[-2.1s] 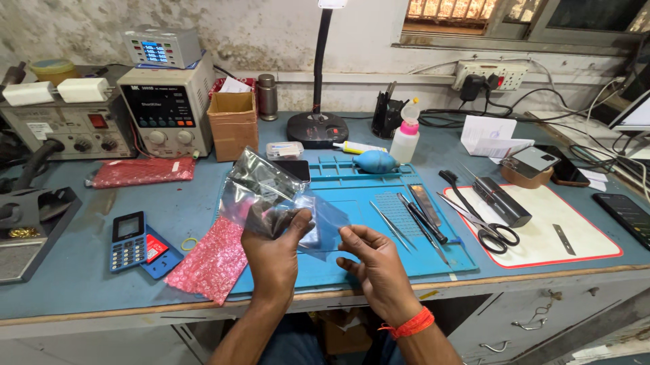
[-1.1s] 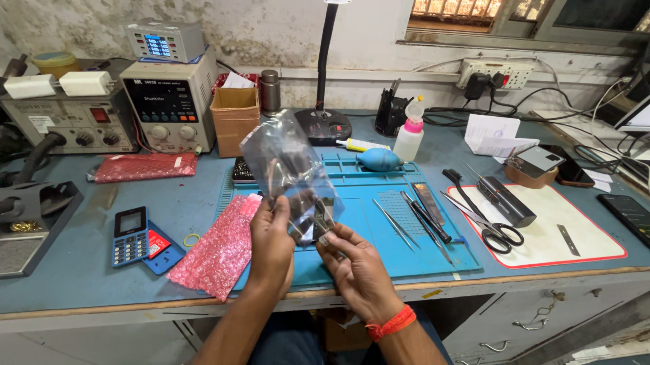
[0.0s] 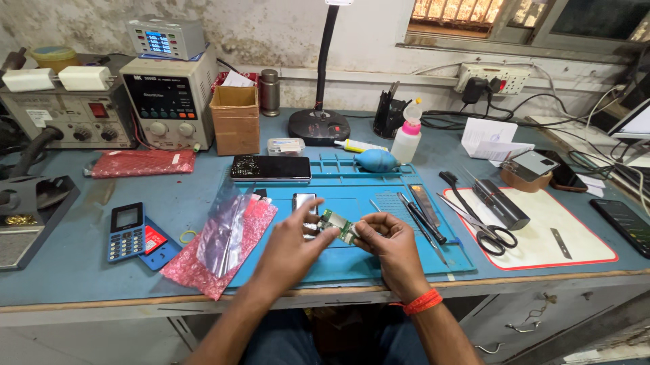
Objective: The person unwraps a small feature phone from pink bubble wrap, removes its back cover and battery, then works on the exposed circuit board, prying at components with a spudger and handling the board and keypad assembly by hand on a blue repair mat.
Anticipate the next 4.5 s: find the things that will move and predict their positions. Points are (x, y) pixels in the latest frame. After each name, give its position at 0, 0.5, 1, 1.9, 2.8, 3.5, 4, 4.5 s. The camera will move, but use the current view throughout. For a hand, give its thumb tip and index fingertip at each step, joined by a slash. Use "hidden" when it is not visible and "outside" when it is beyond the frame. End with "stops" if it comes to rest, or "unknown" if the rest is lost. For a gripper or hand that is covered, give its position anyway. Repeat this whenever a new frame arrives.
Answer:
green circuit board: (338, 226) (329, 238) (332, 246) (341, 262) stops
small printed sticker label: hidden (355, 227) (357, 228) (361, 222) (347, 233) (344, 239) stops
left hand: (334, 231)/(321, 200) (329, 234)/(326, 213) (335, 250)/(331, 231) (338, 256)/(337, 251) (345, 240)/(342, 239) (339, 238)/(343, 232) (344, 241)/(347, 236) (348, 246)/(351, 235)
right hand: (361, 224)/(359, 222) (363, 223)/(357, 223) (362, 225)/(359, 220) (368, 222)/(363, 214) (355, 231)/(349, 231) (358, 234)/(351, 239) stops

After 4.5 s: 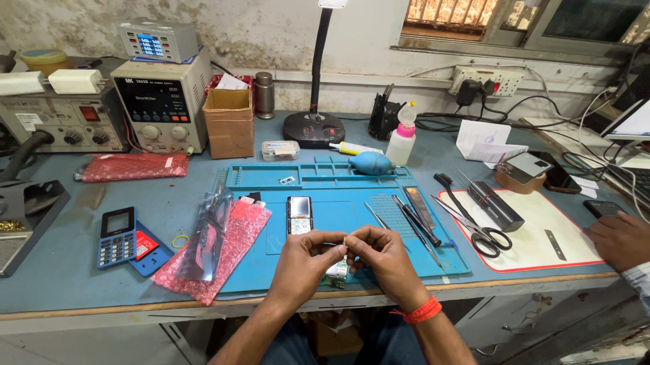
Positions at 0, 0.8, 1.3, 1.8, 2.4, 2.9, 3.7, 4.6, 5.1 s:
white sticker backing paper: hidden hidden hidden hidden hidden hidden hidden (408, 292) (448, 249)
left hand: (343, 249)/(346, 238) (338, 245)/(340, 238) (334, 242)/(337, 231) (338, 248)/(337, 229) (337, 246)/(334, 232) (336, 246)/(335, 229) (331, 245)/(329, 224) (325, 240)/(326, 226) (328, 244)/(329, 231)
right hand: (351, 239)/(346, 246) (347, 243)/(343, 250) (346, 245)/(341, 250) (344, 243)/(339, 244) (345, 243)/(342, 247) (343, 246)/(340, 250) (352, 240)/(352, 247) (419, 289)/(411, 289) (456, 255)/(454, 244)

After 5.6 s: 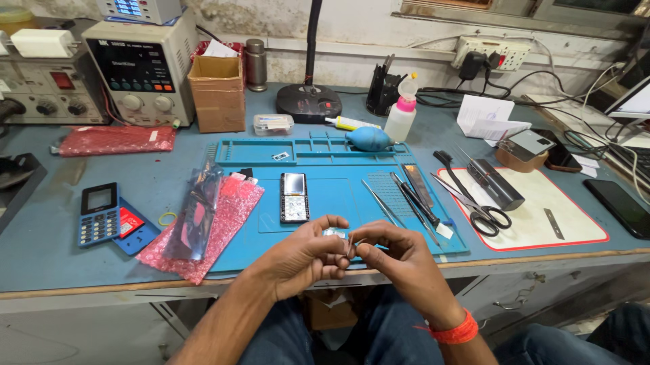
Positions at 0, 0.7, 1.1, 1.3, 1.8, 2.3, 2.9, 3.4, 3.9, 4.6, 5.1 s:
green circuit board: (332, 247) (332, 247) (332, 247) (341, 244) (338, 237) (331, 221) (336, 229) stops
small printed sticker label: (336, 234) (344, 243) (373, 214) (370, 218) (372, 220) (341, 222) (334, 234) stops
left hand: (346, 243)/(346, 226) (347, 248)/(351, 231) (337, 242)/(321, 214) (349, 258)/(339, 224) (338, 253)/(332, 233) (326, 227)/(327, 203) (324, 242)/(330, 200) stops
right hand: (361, 250)/(353, 239) (359, 248)/(356, 251) (380, 219)/(377, 220) (380, 224)/(375, 223) (381, 225)/(376, 226) (349, 224)/(346, 227) (341, 232)/(342, 233) stops

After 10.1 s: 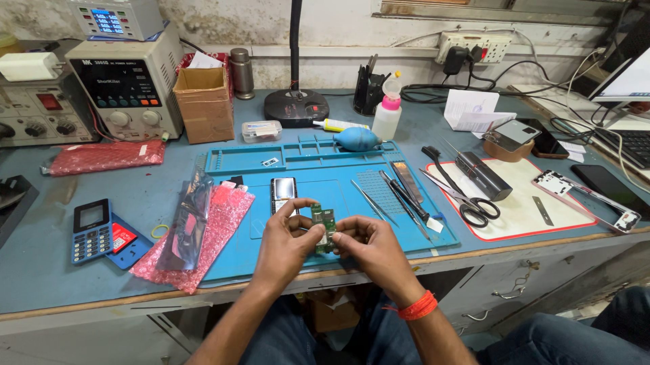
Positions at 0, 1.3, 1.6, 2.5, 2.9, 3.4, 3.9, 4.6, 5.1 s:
green circuit board: (324, 228) (329, 227) (325, 230) (329, 227) (331, 224) (335, 220) (337, 221) (326, 222) (329, 219)
small printed sticker label: (321, 235) (325, 231) (324, 238) (325, 232) (327, 233) (330, 224) (332, 228) (323, 232) (323, 223)
left hand: (323, 228)/(318, 205) (331, 238)/(323, 200) (329, 228)/(320, 206) (330, 238)/(324, 199) (325, 226)/(323, 197) (331, 236)/(328, 192) (331, 240)/(327, 193) (328, 222)/(319, 199) (329, 228)/(318, 193)
right hand: (335, 234)/(330, 231) (340, 232)/(338, 232) (339, 234)/(335, 234) (340, 233)/(337, 232) (341, 231)/(340, 231) (346, 226)/(343, 227) (349, 227)/(346, 227) (341, 229)/(335, 222) (341, 225)/(337, 219)

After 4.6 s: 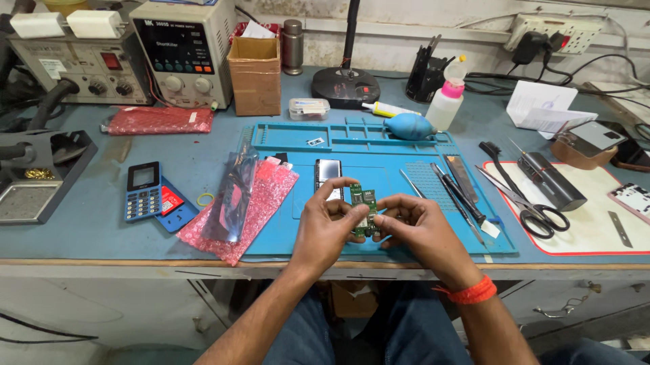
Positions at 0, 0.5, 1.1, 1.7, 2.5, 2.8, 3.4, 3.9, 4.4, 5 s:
silver anti-static bag: (231, 197) (231, 197) (231, 197) (231, 197) (252, 173) (198, 156) (193, 171) stops
pink bubble wrap pouch: (242, 212) (242, 212) (242, 212) (242, 212) (251, 209) (213, 189) (191, 197) stops
green circuit board: (364, 211) (367, 207) (366, 208) (373, 201) (371, 201) (369, 204) (371, 216) (370, 223) stops
small printed sticker label: (361, 220) (362, 211) (362, 211) (367, 208) (366, 208) hidden hidden hidden hidden hidden
left hand: (367, 211)/(360, 186) (368, 218)/(360, 179) (365, 223)/(353, 178) (306, 176)/(301, 155) (253, 204)/(238, 164) (201, 171)/(183, 137) (336, 213)/(316, 177) (345, 215)/(325, 193) (356, 191)/(322, 163) (334, 190)/(328, 184)
right hand: (380, 219)/(374, 212) (381, 216)/(376, 209) (381, 215)/(375, 209) (384, 211)/(379, 209) (383, 211)/(378, 208) (381, 214)/(380, 211) (380, 228)/(384, 222) (413, 199)/(427, 187) (415, 199)/(423, 196) (416, 194)/(422, 194)

